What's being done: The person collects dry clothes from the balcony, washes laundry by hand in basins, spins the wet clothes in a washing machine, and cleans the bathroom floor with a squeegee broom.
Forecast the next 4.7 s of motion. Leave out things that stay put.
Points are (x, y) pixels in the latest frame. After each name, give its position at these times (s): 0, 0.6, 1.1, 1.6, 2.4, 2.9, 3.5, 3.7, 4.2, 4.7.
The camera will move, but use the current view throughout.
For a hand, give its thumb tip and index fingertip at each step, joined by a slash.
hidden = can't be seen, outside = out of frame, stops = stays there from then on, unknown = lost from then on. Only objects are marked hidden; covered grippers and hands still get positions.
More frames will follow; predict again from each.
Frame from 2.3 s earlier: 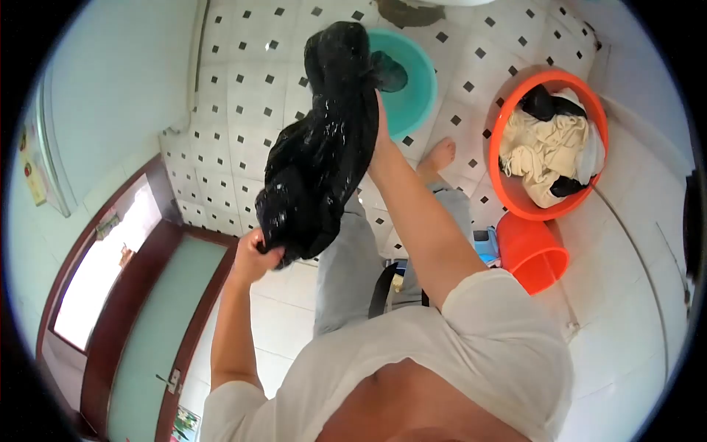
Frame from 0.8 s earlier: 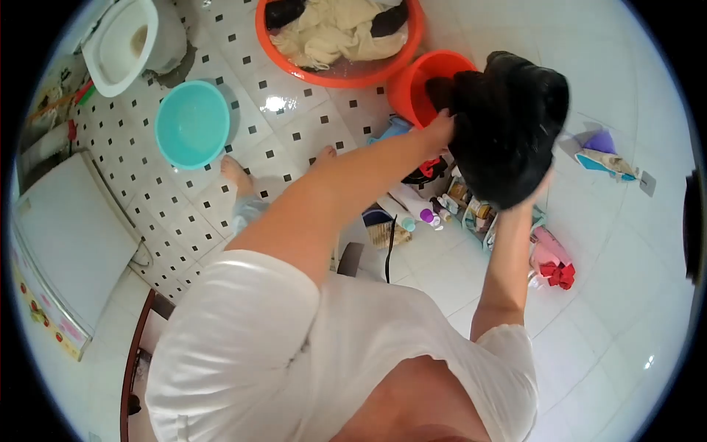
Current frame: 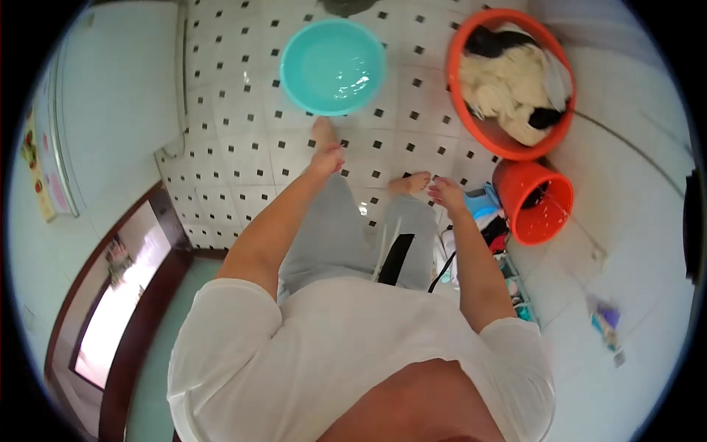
turquoise plastic basin: (333, 67) (332, 70) (266, 54) outside (313, 80) (397, 48) (400, 42) stops
left hand: (342, 151)/(340, 147) (291, 104)/(284, 108) (221, 88)/(218, 87) unknown
right hand: (436, 180)/(434, 178) (363, 92)/(372, 89) (329, 75)/(330, 77) outside (356, 93)/(365, 89) (388, 81)/(398, 83) (72, 55)/(75, 55) unknown

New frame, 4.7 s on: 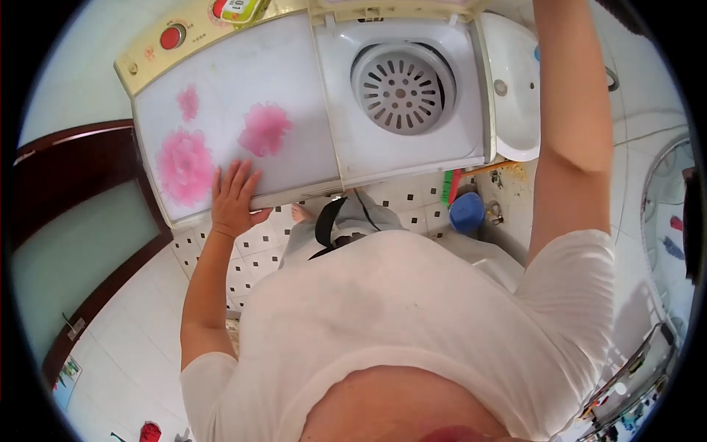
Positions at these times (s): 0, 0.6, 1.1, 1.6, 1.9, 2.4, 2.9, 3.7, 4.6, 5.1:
pink floral spin-tub lid: (392, 4) outside stops
white perforated spin cover: (401, 94) (393, 88) (396, 92) (403, 96) (406, 101) (268, 118) (217, 148) hidden hidden hidden
left hand: (268, 203)/(257, 171) (266, 201)/(254, 169) (265, 202)/(253, 170) (384, 96)/(384, 75) (382, 94)/(387, 69) (230, 129)/(222, 117) (189, 192)/(175, 188) (270, 379)/(270, 377) (319, 402)/(322, 399) (336, 412)/(340, 409)

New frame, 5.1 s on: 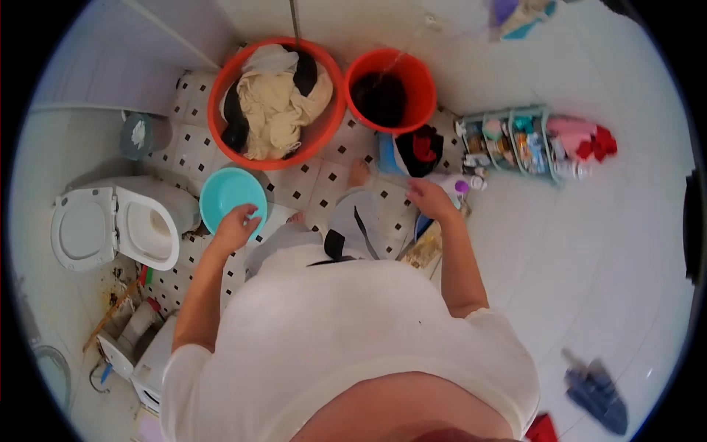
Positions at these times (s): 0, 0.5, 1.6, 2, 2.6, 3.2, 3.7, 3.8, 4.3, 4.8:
wet black garment: (379, 98) (379, 98) (373, 97) (407, 86) (389, 96) (439, 73) (429, 81) (402, 80) (381, 98) (426, 87)
left hand: (258, 220)/(255, 208) (319, 188)/(315, 184) (361, 165)/(364, 163) (391, 97)/(394, 109) (420, 115)/(421, 118) (380, 89)/(395, 106) (393, 80)/(397, 78) (389, 79)/(391, 77) (401, 122)/(396, 121) (384, 105)/(400, 111)
right hand: (411, 191)/(412, 180) (433, 25)/(443, 27) (384, 94)/(382, 97) (445, 68)/(434, 66) (417, 93)/(411, 109) (512, 64)/(506, 58) (493, 93)/(489, 83) (451, 87)/(450, 82) (377, 86)/(383, 84) (471, 78)/(470, 79)

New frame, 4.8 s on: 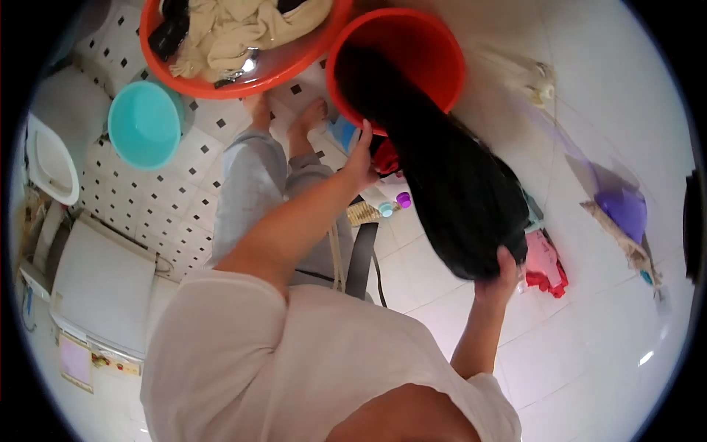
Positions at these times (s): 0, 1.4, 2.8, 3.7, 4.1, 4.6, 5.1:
wet black garment: (447, 177) (368, 64) (374, 64) (371, 72) (368, 241) (159, 376) (107, 406)
left hand: (373, 122)/(389, 132) (355, 128)/(364, 112) (332, 96)/(321, 67) (265, 138)/(268, 118) (178, 268)/(177, 259) (168, 319)/(170, 308) (104, 388)/(93, 384)
right hand: (503, 250)/(505, 221) (367, 68)/(384, 53) (364, 78)/(369, 60) (396, 97)/(405, 80) (444, 311)/(458, 264) (166, 418)/(142, 404) (119, 435)/(109, 432)

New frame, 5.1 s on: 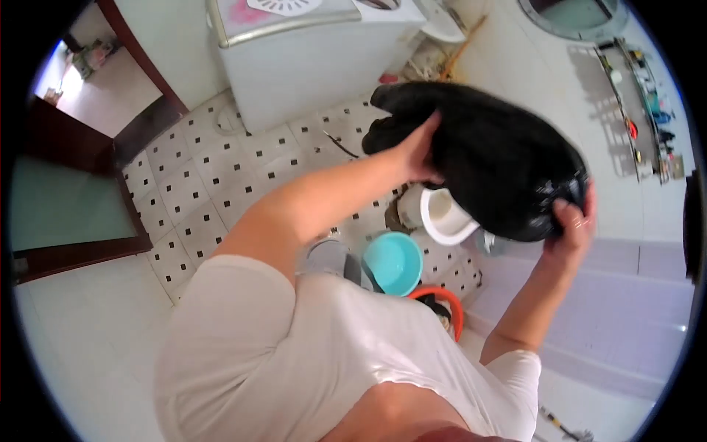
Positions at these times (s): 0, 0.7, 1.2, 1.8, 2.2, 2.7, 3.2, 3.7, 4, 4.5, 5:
wet black garment: (492, 157) outside outside (368, 15) (366, 11) (365, 19) outside (372, 20) (367, 19) outside outside
white perforated spin cover: (284, 4) (284, 4) (284, 4) (284, 4) (284, 4) (284, 4) (284, 4) (284, 4) (284, 4) (284, 4) (306, 3)
left hand: (440, 107)/(472, 131) outside outside (363, 19)/(363, 22) (364, 20)/(363, 23) (370, 29)/(367, 31) (369, 18)/(363, 18) (368, 32)/(363, 34) (367, 31)/(364, 33) outside (304, 4)/outside
right hand: (561, 204)/(571, 163) outside outside (364, 12)/(363, 16) (373, 6)/(371, 9) (366, 36)/(358, 36) outside (362, 21)/(357, 18) (363, 25)/(360, 22) outside outside

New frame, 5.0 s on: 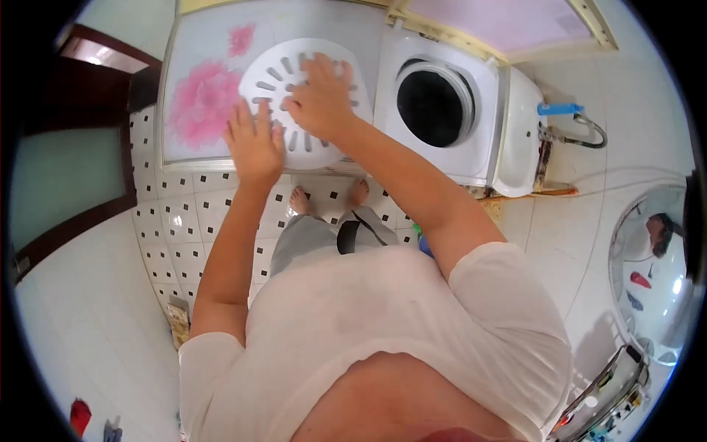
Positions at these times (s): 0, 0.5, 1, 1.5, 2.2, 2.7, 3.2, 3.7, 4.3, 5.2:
pink floral spin-tub lid: (508, 24) (508, 24) (508, 24) (508, 24) (508, 24) (505, 21) (449, 100) (442, 108) (445, 100) (445, 100)
white perforated spin cover: (300, 102) (431, 116) (421, 101) (421, 108) (420, 103) (463, 117) hidden hidden hidden hidden
left hand: (278, 126)/(265, 101) (428, 123)/(426, 99) (418, 105)/(410, 83) (417, 119)/(410, 80) (401, 112)/(399, 102) (390, 166)/(389, 148) (297, 230)/(295, 217) (254, 287)/(249, 280) (232, 291)/(235, 287) (220, 284)/(221, 280)
right hand: (289, 105)/(297, 95) (434, 114)/(438, 118) (430, 89)/(432, 85) (414, 84)/(416, 71) (437, 117)/(434, 92) (588, 1)/outside (457, 189)/(441, 158) (412, 146)/(406, 125) (449, 12)/outside (394, 68)/(394, 63)

